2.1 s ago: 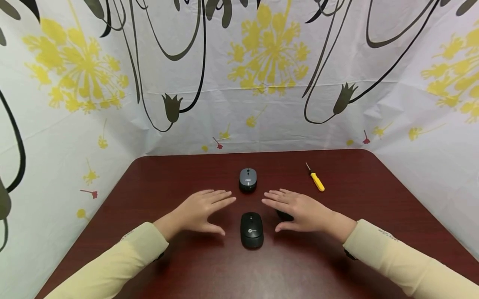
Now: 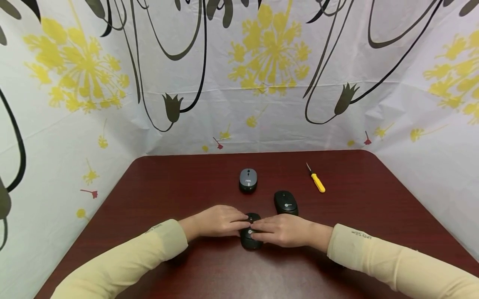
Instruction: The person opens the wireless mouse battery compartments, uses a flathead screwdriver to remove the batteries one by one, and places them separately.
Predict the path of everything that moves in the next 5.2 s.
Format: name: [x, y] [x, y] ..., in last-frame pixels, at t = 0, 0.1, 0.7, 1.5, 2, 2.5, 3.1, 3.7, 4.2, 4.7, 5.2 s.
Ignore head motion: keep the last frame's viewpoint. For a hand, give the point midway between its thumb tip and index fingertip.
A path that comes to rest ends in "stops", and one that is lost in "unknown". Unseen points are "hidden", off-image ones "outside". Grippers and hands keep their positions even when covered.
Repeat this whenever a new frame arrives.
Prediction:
black wireless mouse: [251, 231] [251, 231] [251, 230] [251, 214] [250, 211] [248, 211] [247, 212] [246, 216] stops
left hand: [250, 230] [250, 230] [250, 228] [248, 214] [248, 208] [246, 205] [244, 205] [247, 210] stops
right hand: [261, 238] [261, 238] [262, 235] [261, 214] [260, 204] [259, 197] [257, 198] [256, 202] [256, 202] [254, 199] [249, 206]

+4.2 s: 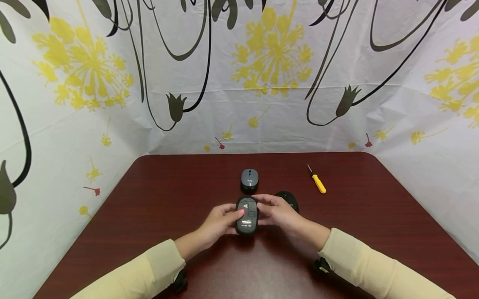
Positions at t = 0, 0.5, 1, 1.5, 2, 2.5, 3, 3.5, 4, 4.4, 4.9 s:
curved black battery cover: hidden hidden hidden [252, 205] [251, 203] [252, 199] [255, 194] [270, 197] [279, 214] [280, 229] [282, 238]
right hand: [258, 201] [256, 198] [251, 206] [251, 207] [251, 205] [252, 200] [256, 194] [272, 197] [281, 213] [282, 227] [283, 238]

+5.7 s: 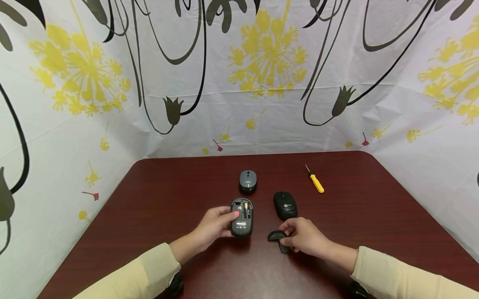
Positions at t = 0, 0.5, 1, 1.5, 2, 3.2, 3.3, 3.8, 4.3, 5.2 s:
right hand: [284, 238] [285, 238] [285, 238] [285, 235] [290, 212] [324, 171] [325, 172] [324, 179] [321, 183] [320, 182]

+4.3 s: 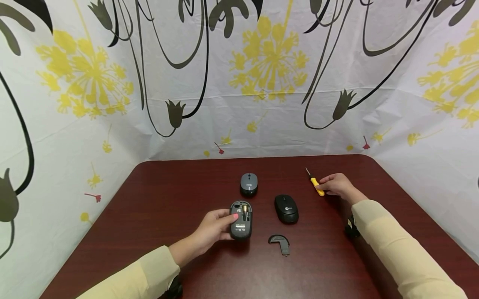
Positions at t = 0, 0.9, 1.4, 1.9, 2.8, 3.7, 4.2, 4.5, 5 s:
yellow-handled flathead screwdriver: [315, 182] [315, 183] [314, 177] [307, 171] [288, 173] [272, 180] [259, 184] [256, 187] [249, 197]
right hand: [322, 186] [321, 185] [323, 178] [318, 172] [302, 166] [280, 162] [266, 172] [262, 177] [248, 196]

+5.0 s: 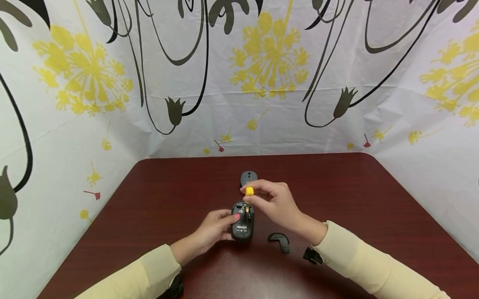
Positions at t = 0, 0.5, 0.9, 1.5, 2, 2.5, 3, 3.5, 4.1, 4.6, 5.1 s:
black wireless mouse: [242, 221] [244, 222] [243, 224] [245, 226] [246, 227] [245, 227] [243, 224] [242, 222] [241, 223] [243, 226] [234, 209]
yellow-handled flathead screwdriver: [249, 196] [248, 197] [252, 188] [254, 184] [255, 186] [255, 186] [257, 178] [252, 185] [249, 184] [253, 183] [250, 192]
left hand: [245, 216] [247, 218] [246, 219] [247, 220] [248, 221] [247, 220] [245, 217] [243, 217] [244, 218] [245, 220] [236, 207]
right hand: [248, 195] [246, 191] [252, 176] [255, 167] [256, 172] [259, 173] [262, 162] [254, 172] [249, 173] [254, 169] [250, 179]

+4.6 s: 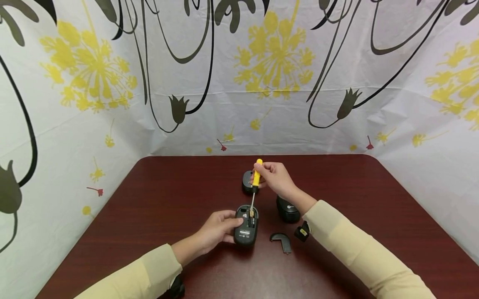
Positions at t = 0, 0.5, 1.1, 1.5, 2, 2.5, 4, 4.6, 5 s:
black wireless mouse: [245, 225] [237, 209] [241, 212] [240, 215] [240, 217] [240, 219] stops
yellow-handled flathead screwdriver: [256, 183] [253, 191] [257, 191] [261, 187] [276, 178] [297, 171] [314, 185] [312, 190] [311, 190]
left hand: [248, 220] [239, 206] [243, 208] [242, 211] [242, 213] stops
right hand: [257, 169] [254, 178] [258, 177] [263, 172] [278, 163] [301, 157] [319, 175] [316, 179] [314, 181]

